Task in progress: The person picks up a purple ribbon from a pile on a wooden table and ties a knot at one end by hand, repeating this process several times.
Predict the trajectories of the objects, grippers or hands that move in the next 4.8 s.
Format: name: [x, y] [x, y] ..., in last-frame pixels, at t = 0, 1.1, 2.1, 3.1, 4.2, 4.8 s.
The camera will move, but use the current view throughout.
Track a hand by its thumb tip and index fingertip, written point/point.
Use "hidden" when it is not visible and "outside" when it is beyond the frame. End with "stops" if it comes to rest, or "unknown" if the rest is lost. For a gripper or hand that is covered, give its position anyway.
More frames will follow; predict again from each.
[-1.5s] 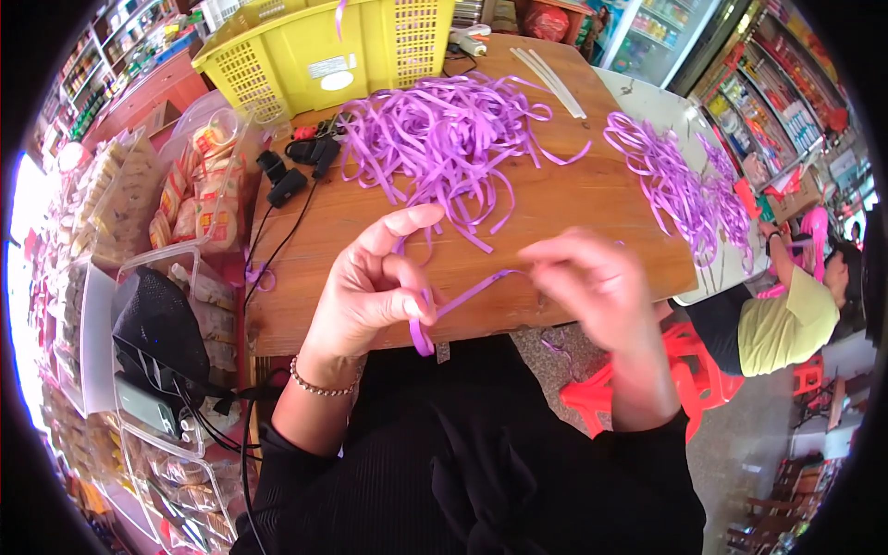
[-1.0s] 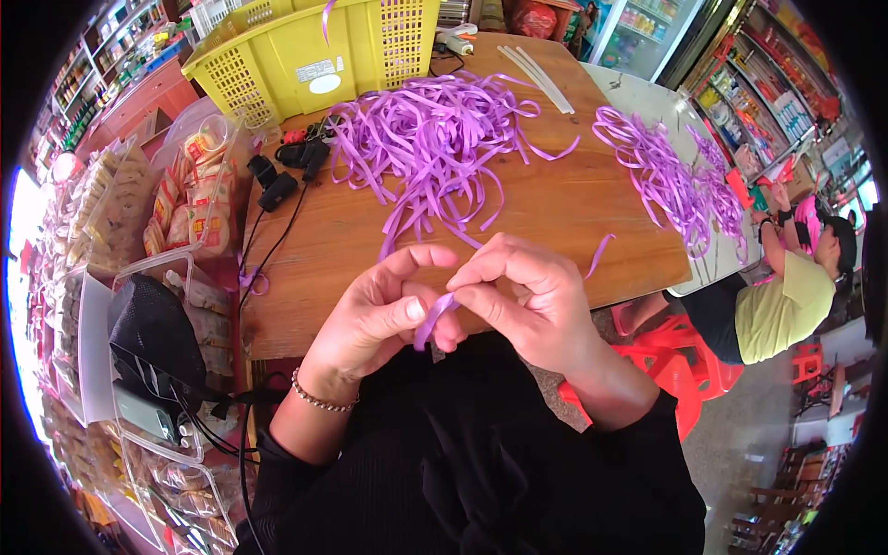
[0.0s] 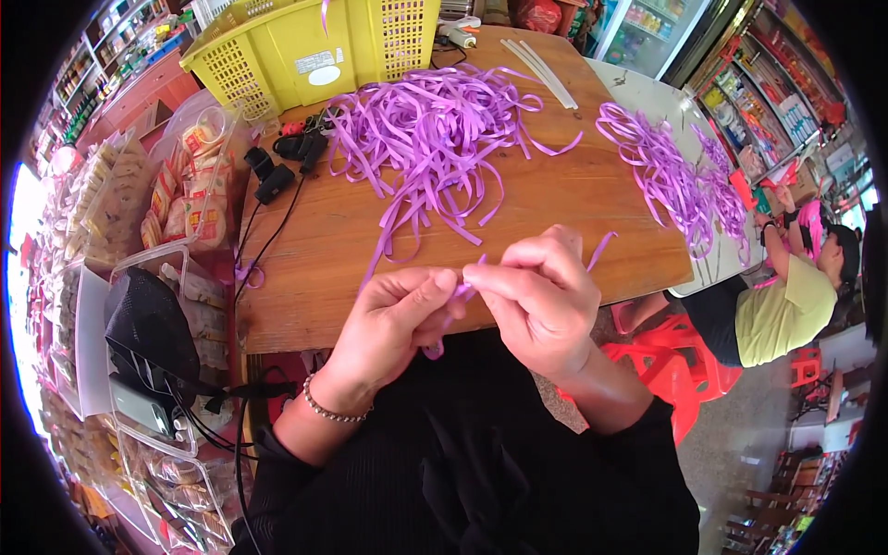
purple ribbon: [461, 293] [457, 351] [454, 353] [456, 317] [463, 307] [465, 309]
left hand: [446, 279]/[464, 287] [443, 284]/[454, 288] [451, 309]/[448, 310] [446, 318]/[447, 306] [455, 320]/[441, 316] [453, 318]/[452, 313]
right hand: [480, 279]/[476, 274] [467, 314]/[445, 307] [468, 347]/[472, 343] [463, 324]/[466, 315] [486, 313]/[487, 312] [487, 308]/[490, 309]

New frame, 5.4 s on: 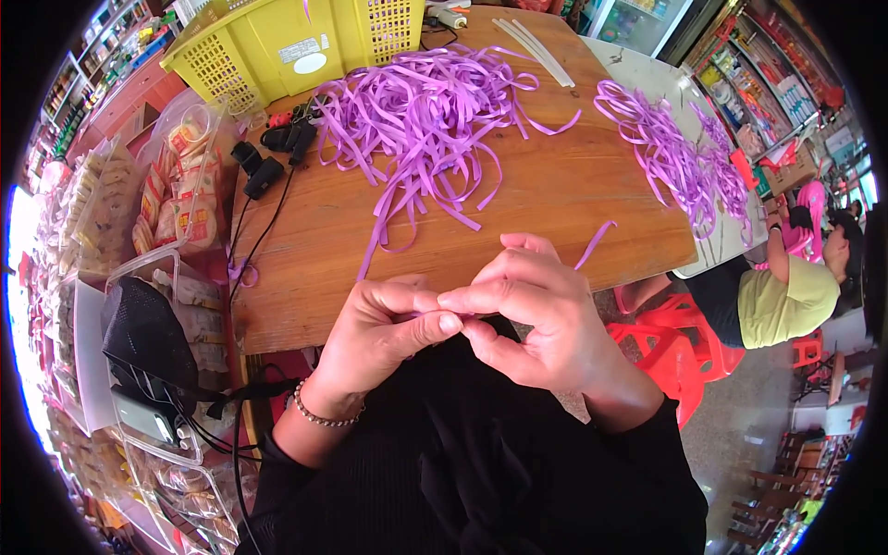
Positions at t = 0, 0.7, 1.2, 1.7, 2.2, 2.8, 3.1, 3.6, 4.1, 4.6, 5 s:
purple ribbon: [458, 315] [456, 310] [451, 316] [417, 309] [452, 262] [452, 263] [446, 261] [452, 246] [489, 225] [470, 270] [449, 261]
left hand: [451, 319]/[459, 313] [431, 285]/[444, 303] [438, 294]/[449, 305] [335, 202]/[359, 212] [278, 225]/[269, 217] [453, 273]/[465, 251] [420, 250]/[434, 243] [210, 236]/[211, 234] [223, 236]/[229, 223] [225, 246]/[230, 229] [253, 232]/[258, 216]
right hand: [476, 318]/[461, 304] [501, 291]/[488, 254] [484, 286]/[480, 286] [440, 328]/[432, 314] [494, 262]/[480, 268] [471, 271]/[470, 270] [469, 273]/[469, 292] [656, 245]/[656, 259] [680, 225]/[672, 209] [659, 237]/[653, 214] [659, 228]/[652, 214]

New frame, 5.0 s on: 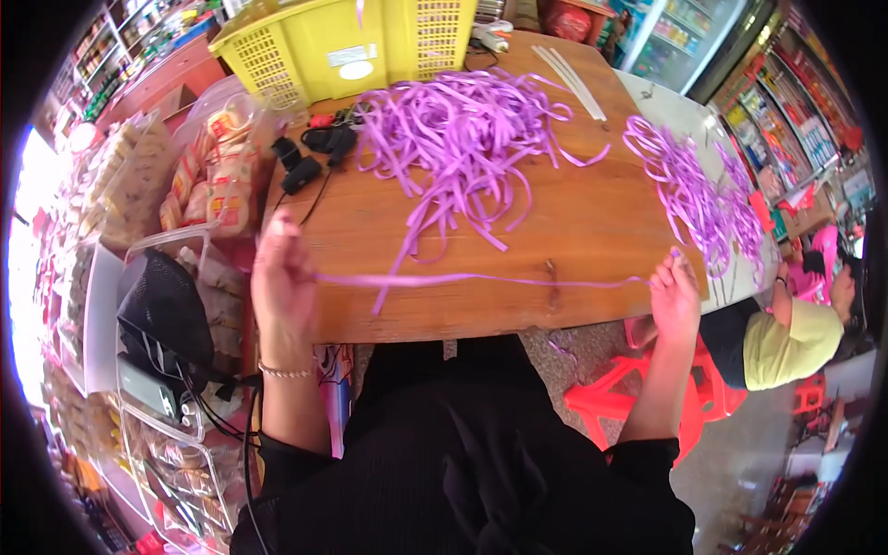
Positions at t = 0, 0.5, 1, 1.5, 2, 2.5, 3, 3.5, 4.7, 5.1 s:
purple ribbon: [472, 276] [485, 289] [476, 317] [477, 319] [474, 322] [477, 325] [478, 335] [481, 316] hidden hidden
left hand: [284, 228]/[289, 213] [451, 319]/[444, 305] [459, 325]/[451, 314] [458, 324]/[451, 317] [464, 333]/[458, 325] [471, 340]/[463, 332] [473, 350]/[463, 345] [462, 324]/[457, 317] [436, 301]/[433, 279] [443, 284]/[460, 279]
right hand: [670, 261]/[665, 246] [507, 321]/[503, 304] [498, 326]/[497, 313] [500, 325]/[503, 313] [496, 325]/[498, 314] [490, 326]/[496, 319] [487, 337]/[492, 327] [498, 315]/[501, 308] [523, 205]/[524, 189] [467, 279]/[470, 279]

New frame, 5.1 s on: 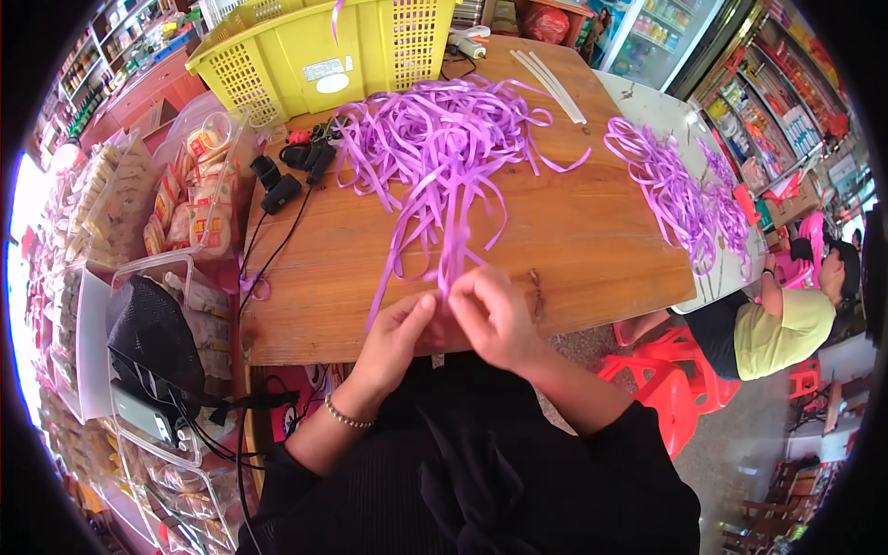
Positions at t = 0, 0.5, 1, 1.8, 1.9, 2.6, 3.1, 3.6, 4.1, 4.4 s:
purple ribbon: [450, 266] [451, 297] [474, 247] [423, 255] [418, 255] [424, 286] [415, 265] [434, 267] [458, 271] [466, 272]
left hand: [431, 300]/[448, 294] [395, 265]/[417, 256] [384, 246]/[400, 241] [318, 240]/[329, 229] [332, 243]/[341, 232] [430, 298]/[426, 274] [321, 265]/[325, 249] [257, 251]/[271, 237] [244, 251]/[257, 236] [238, 255]/[250, 241]
right hand: [455, 295]/[458, 294] [496, 322]/[496, 326] [548, 226]/[552, 228] [487, 216]/[480, 194] [468, 223]/[459, 202] [448, 271]/[441, 274] [505, 271]/[500, 265] [587, 269]/[584, 269] [616, 279]/[617, 285] [636, 277]/[638, 284]

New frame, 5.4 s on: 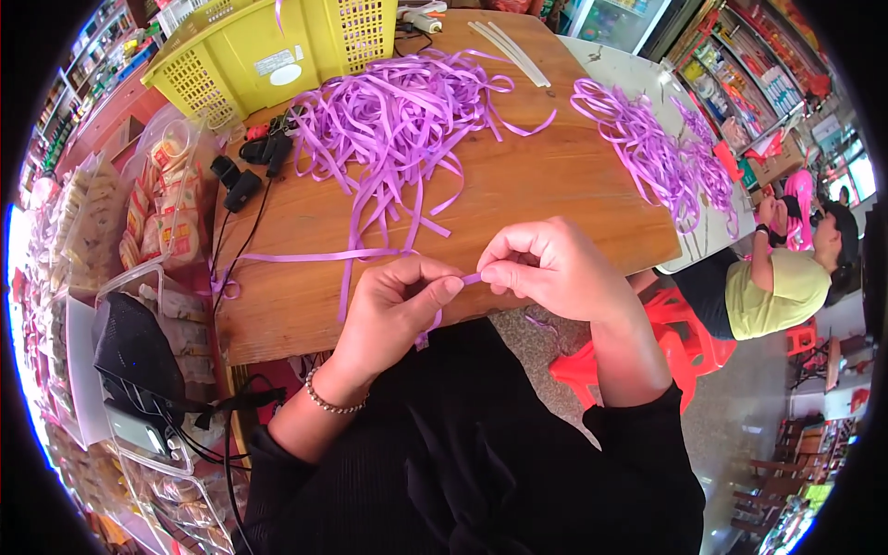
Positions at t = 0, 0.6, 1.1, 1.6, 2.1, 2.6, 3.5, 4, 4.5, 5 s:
purple ribbon: [405, 254] [392, 252] [392, 256] [383, 265] [378, 265] [363, 266] [375, 271] [371, 268] [378, 268] [379, 272]
left hand: [451, 280]/[458, 283] [446, 267]/[451, 277] [449, 282]/[471, 291] [445, 289]/[455, 303] [439, 306]/[449, 298] [432, 318]/[442, 313] [433, 315]/[435, 318] [437, 314]/[433, 312] [432, 302]/[437, 302] [425, 303]/[435, 314]
right hand: [488, 273]/[483, 274] [481, 275]/[473, 260] [459, 294]/[464, 288] [460, 317]/[466, 316] [475, 298]/[455, 296] [456, 324]/[448, 311] [472, 318]/[464, 313] [459, 304]/[468, 298] [463, 304]/[458, 299] [457, 317]/[451, 303]

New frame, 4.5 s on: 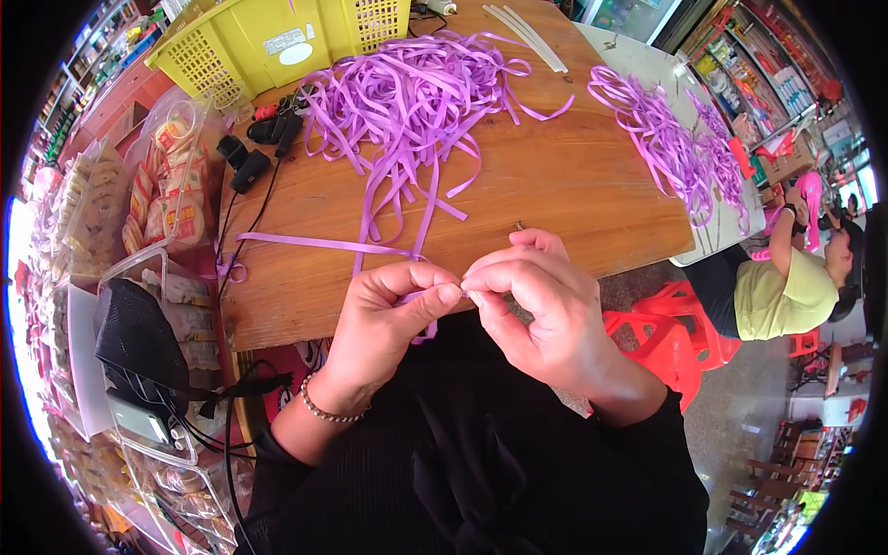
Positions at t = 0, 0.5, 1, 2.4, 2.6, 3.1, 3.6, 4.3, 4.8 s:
purple ribbon: [395, 251] [397, 255] [396, 254] [384, 256] [445, 240] [480, 212] [488, 217] [414, 306] [430, 302]
left hand: [451, 288]/[457, 288] [445, 288]/[454, 300] [445, 283]/[452, 292] [465, 279]/[467, 279] [425, 276]/[429, 251] [315, 239]/[314, 250] [269, 225]/[275, 231] [413, 311]/[416, 309] [435, 303]/[438, 296]
right hand: [484, 291]/[481, 285] [477, 304]/[474, 289] [489, 288]/[491, 292] [504, 265]/[509, 270] [626, 189]/[619, 185] [698, 190]/[694, 188] [717, 221]/[714, 221] [519, 301]/[503, 252] [456, 301]/[455, 273]

